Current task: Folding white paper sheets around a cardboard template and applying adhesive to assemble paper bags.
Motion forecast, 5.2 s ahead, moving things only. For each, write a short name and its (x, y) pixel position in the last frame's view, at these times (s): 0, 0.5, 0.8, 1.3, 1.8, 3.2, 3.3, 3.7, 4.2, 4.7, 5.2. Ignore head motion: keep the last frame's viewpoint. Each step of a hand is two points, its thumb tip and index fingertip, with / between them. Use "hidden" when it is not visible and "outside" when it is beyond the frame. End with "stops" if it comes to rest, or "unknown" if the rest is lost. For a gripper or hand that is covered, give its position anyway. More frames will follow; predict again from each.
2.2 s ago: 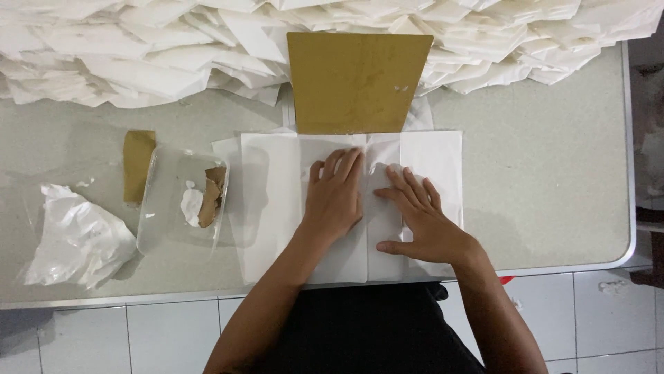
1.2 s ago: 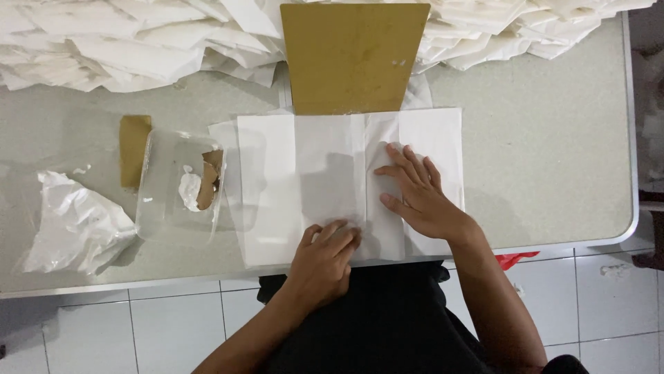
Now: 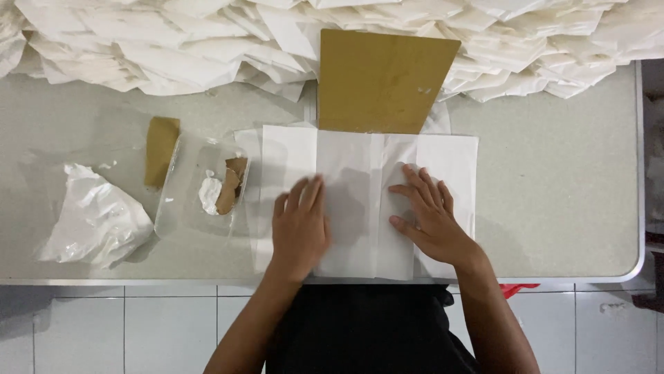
olive-brown cardboard template: (380, 91) (380, 91) (380, 91) (380, 91) (380, 91) (380, 91) (380, 91) (380, 91) (389, 87) (373, 157) (383, 171)
folded white paper bag: (365, 206) (365, 206) (365, 206) (365, 206) (366, 204) (369, 201) (368, 202) (369, 202) (369, 202) (369, 202) (360, 258)
left hand: (321, 214)/(322, 183) (322, 194)/(317, 160) (325, 157)/(321, 127) (314, 155)/(321, 137) (310, 134)/(307, 142) (318, 133)/(312, 132) (319, 135)/(310, 132) (319, 133)/(307, 126) (320, 131)/(319, 97) (338, 140)/(328, 156) (334, 136)/(330, 140)
right hand: (390, 218)/(388, 193) (384, 220)/(388, 190) (386, 218)/(387, 191) (384, 181)/(389, 165) (330, 138)/(339, 140) (366, 185)/(374, 182) (405, 153)/(407, 149) (416, 162)/(431, 158) (421, 158)/(462, 119) (427, 152)/(433, 144) (416, 159)/(423, 145)

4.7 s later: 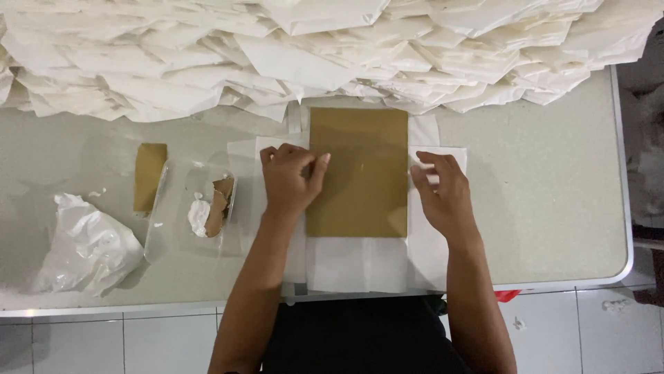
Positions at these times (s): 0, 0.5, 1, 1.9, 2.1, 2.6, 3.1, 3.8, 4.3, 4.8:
olive-brown cardboard template: (358, 172) (368, 185) (387, 166) (363, 241) (367, 235) (368, 242) (367, 241) (358, 244) stops
folded white paper bag: (358, 255) (352, 272) (430, 252) (370, 149) (363, 136) (369, 143) (362, 143) (350, 149) stops
left hand: (325, 156)/(316, 172) (321, 153)/(317, 157) (331, 196)/(336, 194) (320, 185)/(300, 200) (320, 171)/(316, 187) (322, 151)/(324, 153) (309, 125)/(311, 130) (338, 174)/(334, 162) (359, 199)/(377, 176) (374, 200)/(385, 176)
right hand: (412, 165)/(418, 156) (401, 173)/(409, 158) (448, 124)/(450, 125) (284, 262)/(302, 243) (294, 250)/(310, 247) (297, 251)/(316, 250) (298, 256)/(317, 252) (356, 200)/(363, 193) (393, 198)/(398, 176) (399, 158)/(400, 138)

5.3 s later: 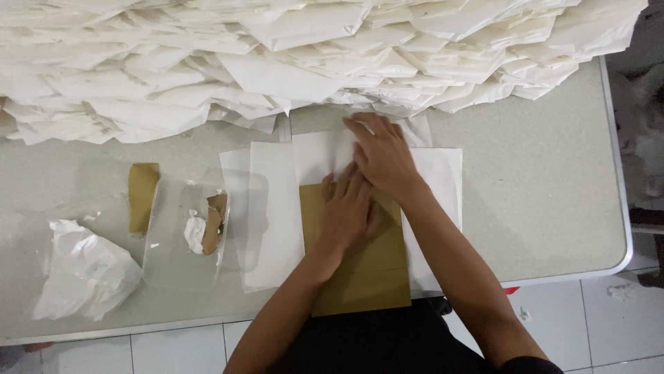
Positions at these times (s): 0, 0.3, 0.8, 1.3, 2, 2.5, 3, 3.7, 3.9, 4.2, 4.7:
left hand: (370, 201)/(373, 178) (361, 209)/(365, 193) (370, 222)/(369, 202) (332, 199)/(333, 180) (342, 202)/(332, 181) (340, 202)/(331, 181) (342, 203)/(330, 183) (343, 202)/(329, 164) (343, 202)/(331, 164) (341, 203)/(336, 170) (343, 178)/(328, 143)
right hand: (358, 146)/(344, 122) (332, 145)/(334, 137) (334, 138)/(330, 131) (347, 180)/(343, 179) (335, 142)/(329, 132) (324, 143)/(330, 139) (326, 139)/(329, 137) (335, 144)/(340, 137) (337, 143)/(341, 132) (336, 140)/(341, 124) (337, 139)/(341, 126)

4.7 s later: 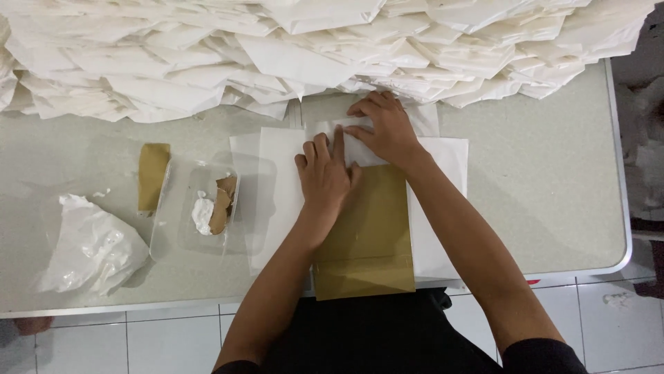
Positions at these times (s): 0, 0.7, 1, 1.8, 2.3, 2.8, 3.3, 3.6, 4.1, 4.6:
folded white paper bag: (356, 146) (353, 145) (355, 143) (357, 142) (357, 141) (358, 143) (358, 143) (357, 142) (352, 143) (343, 152)
left hand: (350, 165)/(337, 130) (335, 154)/(322, 123) (331, 140)/(332, 118) (336, 136)/(332, 119) (336, 126)/(337, 127) (337, 123)/(343, 123) (345, 126)/(348, 110) (336, 123)/(331, 100) (374, 222)/(371, 196) (375, 212)/(367, 177)
right hand: (347, 127)/(350, 114) (353, 123)/(355, 114) (359, 125)/(360, 115) (360, 129)/(359, 115) (362, 128)/(360, 123) (352, 126)/(358, 123) (345, 144)/(359, 127) (338, 144)/(351, 124) (334, 161)/(340, 146) (338, 192)/(353, 163)

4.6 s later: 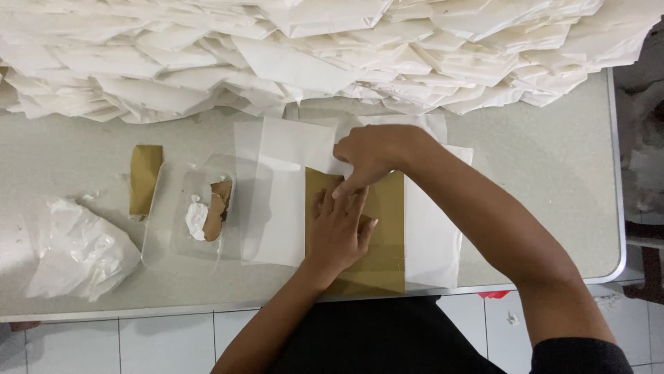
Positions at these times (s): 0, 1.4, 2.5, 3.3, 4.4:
folded white paper bag: (342, 161) (351, 158) (351, 165) (359, 159) (358, 161)
left hand: (374, 220)/(366, 185) (319, 176)/(327, 179) (334, 189)/(338, 202) (344, 187)/(345, 189) (352, 198)/(351, 200)
right hand: (337, 202)/(352, 171) (392, 164)/(383, 168) (377, 184)/(372, 184) (378, 186)/(369, 179) (382, 186)/(370, 182)

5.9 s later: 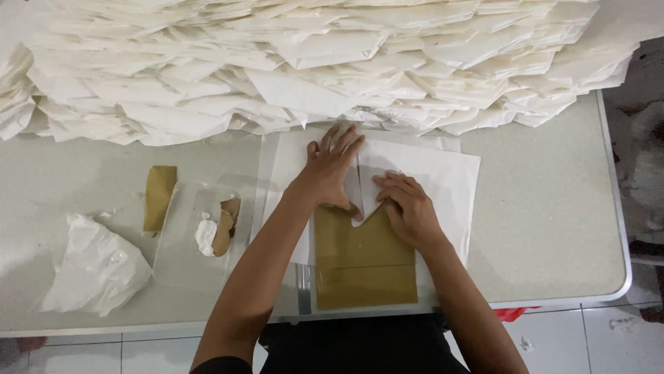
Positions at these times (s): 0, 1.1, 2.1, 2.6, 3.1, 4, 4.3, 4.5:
brown cardboard glue spreader: (223, 233) (223, 233) (216, 236) (221, 230) (308, 180) (394, 173) (399, 180) (398, 185)
left hand: (359, 223)/(363, 139) (341, 201)/(364, 139) (353, 201)/(366, 176) (352, 199)/(364, 175) (343, 219)/(346, 211) (354, 224)/(333, 179) (355, 227)/(337, 181) (355, 229)/(344, 173)
right hand: (386, 198)/(380, 201) (352, 233)/(352, 212) (235, 232)/(232, 235) (207, 250)/(217, 244) (331, 161)/(318, 168) (396, 169)/(401, 165) (401, 179)/(408, 176) (402, 181)/(410, 179)

